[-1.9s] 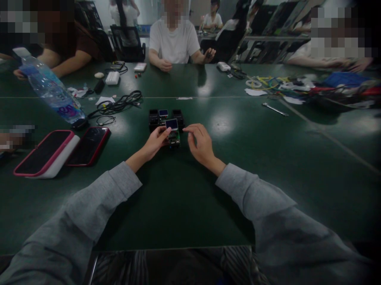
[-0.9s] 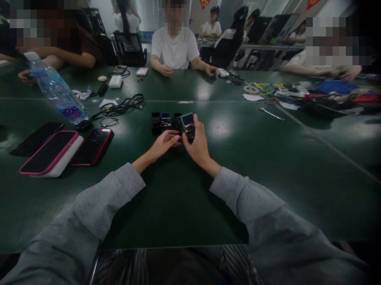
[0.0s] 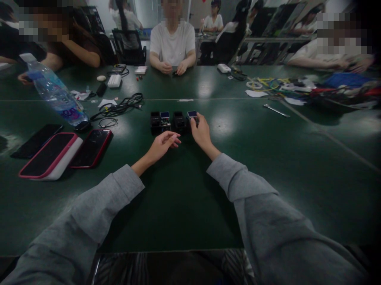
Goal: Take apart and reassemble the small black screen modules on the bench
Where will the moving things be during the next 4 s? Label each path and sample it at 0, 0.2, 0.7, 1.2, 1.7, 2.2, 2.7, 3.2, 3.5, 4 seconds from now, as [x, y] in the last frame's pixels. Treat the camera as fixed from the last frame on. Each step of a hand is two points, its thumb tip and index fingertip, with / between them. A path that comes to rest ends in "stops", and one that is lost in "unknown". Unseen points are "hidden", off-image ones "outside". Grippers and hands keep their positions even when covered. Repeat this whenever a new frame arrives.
left hand: [177, 135]/[179, 137] [151, 121]/[157, 125] [150, 120]/[148, 116] [155, 123]/[154, 117] [155, 123]/[154, 117] [155, 123]/[155, 117] [154, 123]/[154, 117] stops
right hand: [192, 119]/[195, 113] [202, 116]/[200, 114] [197, 117]/[193, 114] [192, 117]/[189, 114] [190, 119]/[187, 117] [191, 118]/[189, 119] [191, 119]/[189, 119] stops

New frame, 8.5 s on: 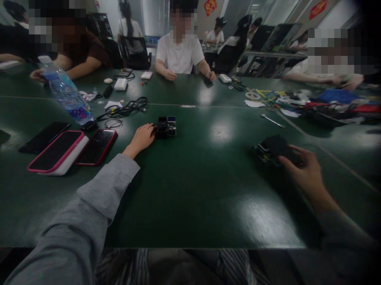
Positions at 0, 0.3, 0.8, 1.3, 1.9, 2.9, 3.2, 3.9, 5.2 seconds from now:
green circuit board with screen: [266, 154] [212, 140] [209, 140] [206, 141] hidden hidden hidden hidden hidden
black module case: [282, 150] [222, 134] [196, 136] [210, 132] [212, 140] [161, 164] stops
right hand: [279, 157]/[290, 147] [220, 143]/[225, 130] [200, 146]/[195, 134] [214, 140]/[214, 126] [220, 148]/[215, 135] [197, 148]/[190, 148] [197, 145]/[192, 144] [178, 142]/[175, 131] unknown

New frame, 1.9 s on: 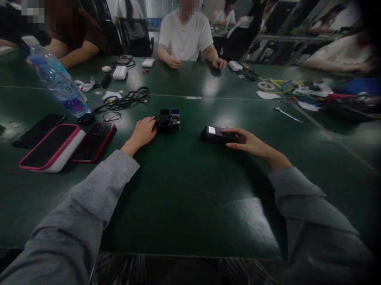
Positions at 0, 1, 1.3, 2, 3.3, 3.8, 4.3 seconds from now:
green circuit board with screen: [176, 119] [176, 119] [176, 119] [178, 122] hidden outside outside
black module case: [220, 135] [162, 163] stops
black module case: [165, 120] [165, 120] [165, 120] [165, 120] [165, 120] [167, 122] [178, 124]
right hand: [228, 145]/[223, 130] [203, 145]/[194, 145] [202, 141]/[196, 140] [182, 138]/[178, 125] unknown

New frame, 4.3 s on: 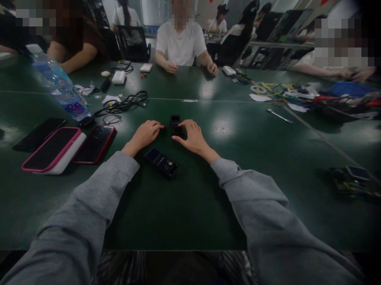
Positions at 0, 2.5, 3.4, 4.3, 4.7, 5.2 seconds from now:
black module case: [162, 163] [162, 163] [162, 163] [166, 145] [177, 133] [182, 130]
black module case: [176, 126] [306, 155] [174, 137] [172, 134] [185, 129] [192, 126]
right hand: [173, 137]/[178, 126] [283, 154]/[296, 144] [188, 137]/[187, 125] [169, 155]/[172, 134] [179, 142]/[184, 125] [185, 137]/[192, 123]

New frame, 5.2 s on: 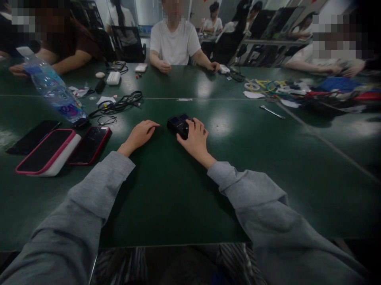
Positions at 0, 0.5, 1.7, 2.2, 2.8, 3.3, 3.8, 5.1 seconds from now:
black module case: [177, 128] [172, 129] stops
black module case: [186, 124] [184, 129] [181, 129] [181, 130] [180, 130] [181, 130] hidden [180, 130]
left hand: [154, 128]/[159, 126] [176, 132]/[175, 123] [180, 140]/[178, 122] [178, 140]/[179, 124] stops
right hand: [180, 135]/[187, 121] [174, 142]/[180, 125] [180, 143]/[177, 126] stops

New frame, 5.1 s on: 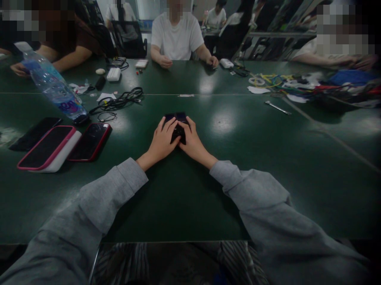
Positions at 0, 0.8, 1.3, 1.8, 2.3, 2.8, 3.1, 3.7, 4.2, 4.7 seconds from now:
black module case: [170, 126] [170, 126] [170, 126] [170, 126] [166, 125] [153, 120] stops
black module case: [181, 126] [181, 126] [181, 126] [181, 126] [181, 125] [190, 120] [190, 120] [187, 115] [181, 117] [186, 117]
left hand: [178, 138]/[179, 122] [177, 138]/[179, 122] [177, 138]/[178, 122] [177, 138]/[178, 122] [173, 134]/[173, 119] [162, 127]/[160, 113] stops
right hand: [180, 141]/[177, 122] [182, 141]/[175, 122] [181, 140]/[175, 122] [181, 140]/[175, 121] [180, 137]/[178, 121] [189, 128]/[195, 117] [187, 128]/[195, 111] [188, 124]/[188, 107] [179, 127]/[178, 112] [188, 125]/[187, 111]

